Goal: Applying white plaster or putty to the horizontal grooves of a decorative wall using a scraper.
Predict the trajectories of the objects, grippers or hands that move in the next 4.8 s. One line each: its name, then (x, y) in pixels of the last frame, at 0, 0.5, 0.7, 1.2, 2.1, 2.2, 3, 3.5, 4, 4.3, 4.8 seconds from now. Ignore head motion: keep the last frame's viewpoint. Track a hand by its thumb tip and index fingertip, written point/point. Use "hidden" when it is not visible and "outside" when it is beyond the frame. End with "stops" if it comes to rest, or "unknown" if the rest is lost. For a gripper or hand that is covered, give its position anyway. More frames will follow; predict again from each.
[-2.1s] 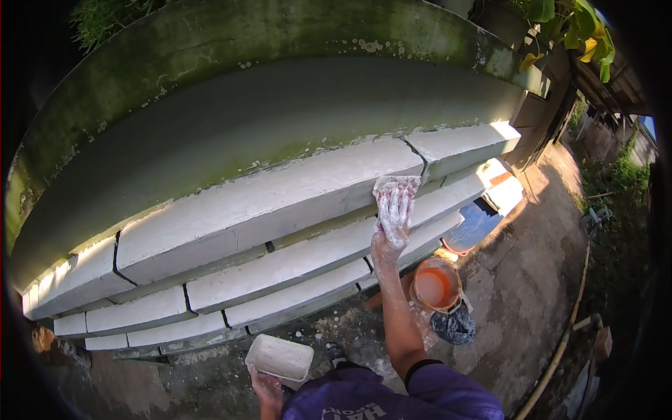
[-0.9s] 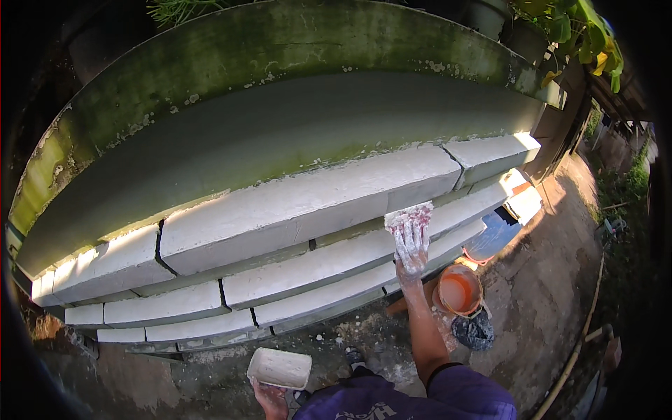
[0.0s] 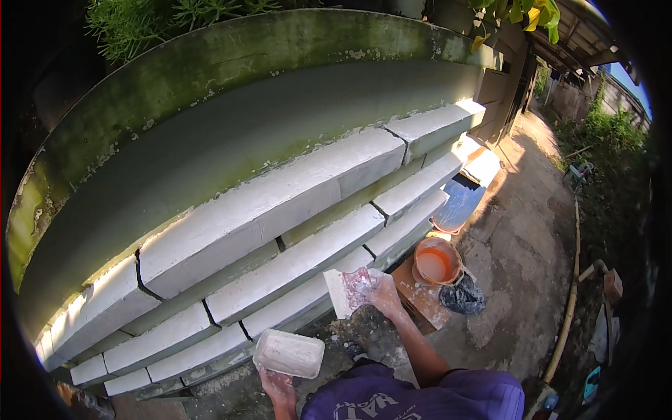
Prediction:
white plastic putty tub: (289, 354) (286, 346) (285, 351) (286, 355) (282, 356) (282, 356) (289, 353) (305, 355) (314, 357) stops
red plaster-covered scraper: (351, 291) (306, 324) (290, 332) (290, 340) (275, 347) (274, 347) (294, 333) (312, 341) (333, 347) (326, 352) (333, 351)
left hand: (256, 367)/(266, 356) (257, 357)/(253, 345) (260, 358)/(256, 344) (259, 359)/(257, 346) (263, 360)/(256, 349) (263, 361)/(256, 350) (268, 366)/(260, 355) (283, 365)/(274, 353) stops
right hand: (357, 285)/(357, 279) (306, 320)/(305, 305) (290, 329)/(288, 313) (290, 335)/(288, 319) (274, 349)/(271, 337) (274, 346)/(271, 336) (295, 328)/(293, 316) (310, 343)/(305, 332) (324, 346)/(321, 336) (327, 347)/(327, 337) (335, 349)/(338, 341)

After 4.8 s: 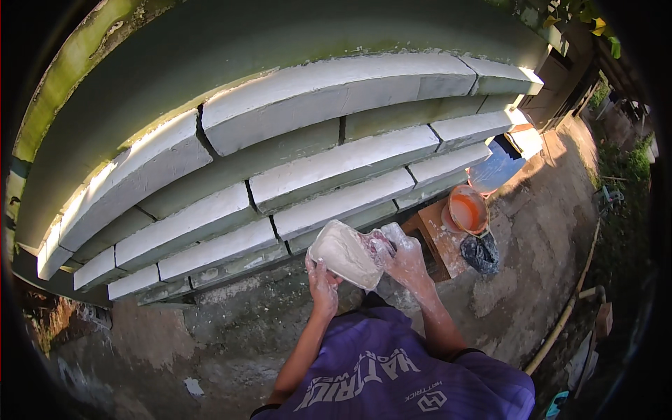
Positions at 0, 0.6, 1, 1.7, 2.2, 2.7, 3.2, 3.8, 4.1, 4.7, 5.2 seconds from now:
white plastic putty tub: (345, 256) (341, 256) (336, 256) (334, 256) (330, 256) (335, 251) (338, 243) (340, 234) (345, 226) (356, 221) (351, 223)
red plaster-covered scraper: (377, 247) (378, 248) (373, 241) (371, 260) (368, 243) (372, 236) (398, 193) (424, 100) (434, 118) (435, 120) (413, 107)
left hand: (320, 262)/(313, 249) (315, 263)/(307, 249) (312, 263)/(304, 250) (312, 264)/(303, 250) (309, 263)/(300, 250) (312, 258)/(304, 245) (312, 252)/(303, 240) (314, 244)/(304, 236) (320, 237)/(311, 230) (335, 230)/(321, 224) (329, 233)/(317, 226)
right hand: (380, 244)/(384, 236) (382, 246)/(389, 239) (384, 241)/(392, 236) (381, 253)/(386, 247) (384, 238)/(384, 229) (383, 234)/(387, 228) (415, 202)/(411, 192) (404, 134)/(410, 116) (430, 154)/(428, 136) (436, 145)/(430, 131) (414, 138)/(407, 120)

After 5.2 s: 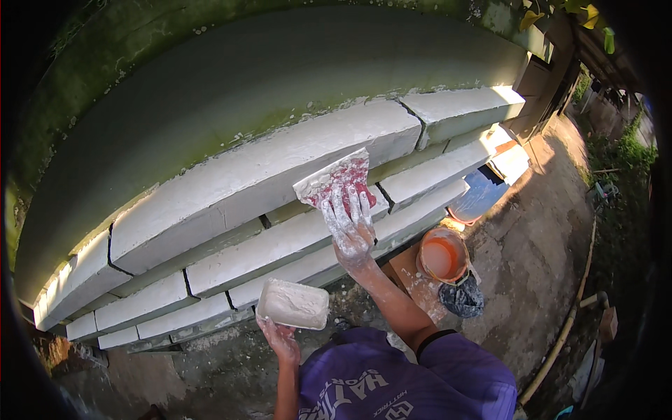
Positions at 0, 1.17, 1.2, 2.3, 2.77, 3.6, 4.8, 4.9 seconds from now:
white plastic putty tub: (293, 304) (283, 316) stops
red plaster-covered scraper: (336, 183) (424, 134) (424, 134) (357, 154) (410, 179) (414, 162) (413, 188) (422, 179)
left hand: (267, 318)/(260, 307) (256, 328)/(251, 316) stops
right hand: (341, 222)/(326, 205) (437, 113)/(438, 103) (437, 114)/(438, 104) (373, 126)/(378, 110) (424, 176)/(426, 168) (414, 173)/(419, 170) (410, 194)/(414, 186) (413, 187)/(419, 178)

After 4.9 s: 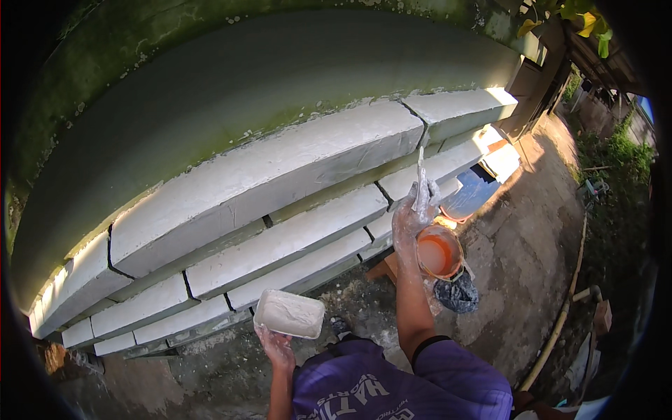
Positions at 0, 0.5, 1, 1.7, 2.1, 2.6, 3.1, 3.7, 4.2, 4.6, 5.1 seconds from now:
white plastic putty tub: (289, 314) (289, 314) (292, 314) (293, 312) (292, 314) (290, 314) (293, 312) (292, 318) (284, 334) (287, 328) (304, 325)
red plaster-covered scraper: (422, 177) (367, 200) (409, 148) (390, 158) (356, 212) (447, 139) (320, 175) (347, 171) (432, 146) (430, 127) (363, 183)
left hand: (262, 326)/(262, 315) (262, 325)/(261, 314) (263, 325)/(263, 315) (267, 324)/(262, 314) (267, 325)/(261, 315) (263, 326)/(261, 316) (266, 324)/(264, 314) (264, 329)/(260, 318) (255, 345)/(261, 334) (259, 342)/(263, 331) (274, 337)/(277, 327)
right hand: (413, 185)/(419, 177) (373, 216)/(370, 203) (396, 171)/(399, 157) (379, 186)/(379, 171) (360, 236)/(353, 226) (454, 136)/(461, 126) (331, 206)/(320, 184) (333, 212)/(332, 196) (443, 138)/(457, 128) (437, 126)/(450, 113) (390, 193)/(378, 186)

